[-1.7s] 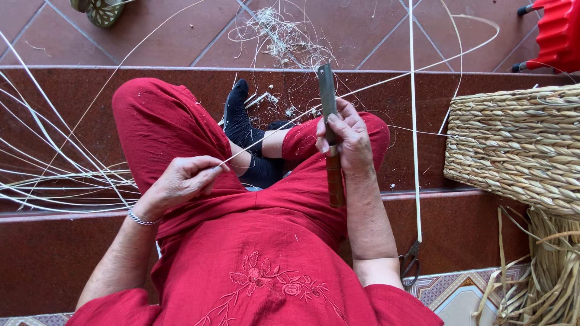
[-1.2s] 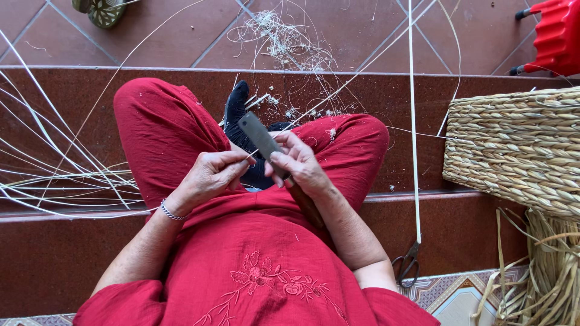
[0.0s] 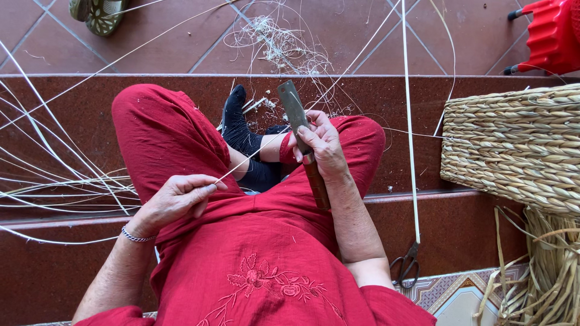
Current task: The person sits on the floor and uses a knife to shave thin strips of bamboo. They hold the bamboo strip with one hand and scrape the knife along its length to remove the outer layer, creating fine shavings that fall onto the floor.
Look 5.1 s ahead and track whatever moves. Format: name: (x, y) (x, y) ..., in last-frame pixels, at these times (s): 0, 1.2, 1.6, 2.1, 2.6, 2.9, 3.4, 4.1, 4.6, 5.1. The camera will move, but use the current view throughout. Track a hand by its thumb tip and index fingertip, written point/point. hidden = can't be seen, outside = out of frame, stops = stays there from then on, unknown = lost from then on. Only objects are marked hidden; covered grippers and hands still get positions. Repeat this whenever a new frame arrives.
wooden-handled knife: (304, 145) (281, 168) (278, 170) (291, 161) (286, 178) (296, 164) (297, 166) (285, 166) (300, 154) (272, 179)
left hand: (213, 188)/(226, 187) (234, 174)/(245, 170) (236, 178)/(247, 174) (228, 175)/(240, 171) (233, 175)/(245, 168) (232, 175)/(243, 170) (230, 176)/(242, 174) (233, 174)/(242, 172) (225, 179)/(234, 179) (241, 168)/(250, 162)
right hand: (302, 128)/(301, 117) (273, 155)/(268, 142) (271, 153)/(266, 144) (287, 145)/(283, 127) (269, 168)/(277, 126) (285, 151)/(288, 119) (295, 144)/(286, 123) (278, 149)/(275, 136) (294, 136)/(294, 126) (262, 163)/(259, 153)

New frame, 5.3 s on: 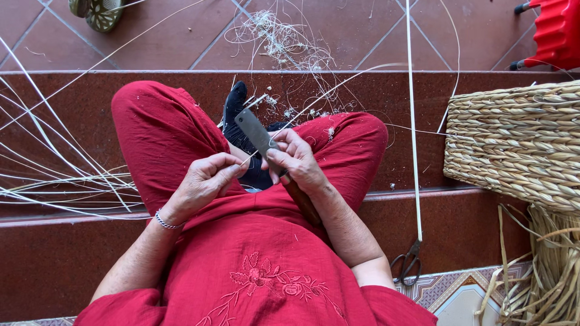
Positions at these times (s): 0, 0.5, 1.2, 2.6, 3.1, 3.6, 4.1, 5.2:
wooden-handled knife: (279, 168) (291, 156) (279, 166) (284, 163) (296, 154) (314, 144) (285, 165) (290, 161)
left hand: (237, 169)/(245, 169) (222, 179)/(231, 178) (237, 171)/(241, 164) (237, 167)/(243, 166) (220, 177)/(226, 177) (207, 183)/(213, 183) (246, 163)/(251, 162) (236, 170)/(241, 167)
right hand: (271, 150)/(268, 139) (284, 140)/(284, 131) (271, 149)/(269, 140) (275, 147)/(274, 138) (291, 137)/(293, 130) (311, 124)/(312, 119) (277, 145)/(277, 136) (285, 142)/(283, 133)

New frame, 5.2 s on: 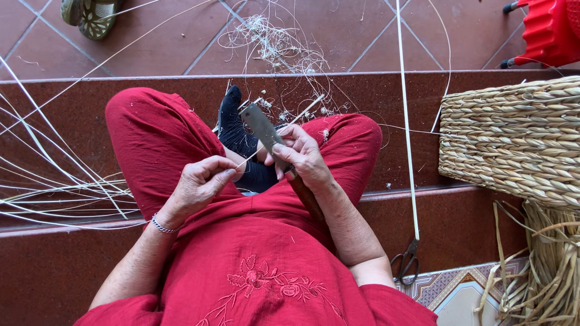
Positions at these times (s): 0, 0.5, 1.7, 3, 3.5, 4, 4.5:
wooden-handled knife: (285, 163) (310, 145) (329, 137) (282, 171) (369, 117) (277, 175) (320, 145)
long thin bamboo strip: (252, 156) (256, 156) (249, 150) (254, 148) (267, 158) (253, 151) (244, 150)
left hand: (232, 173)/(237, 170) (226, 179)/(232, 176) (215, 176)/(221, 174) (244, 157)/(252, 155) (201, 184)/(209, 193) (243, 158)/(250, 158) (221, 170)/(224, 171)
right hand: (279, 144)/(278, 135) (310, 126)/(310, 118) (327, 115)/(325, 106) (275, 151)/(268, 129) (376, 93)/(378, 69) (269, 159)/(261, 138) (317, 124)/(310, 104)

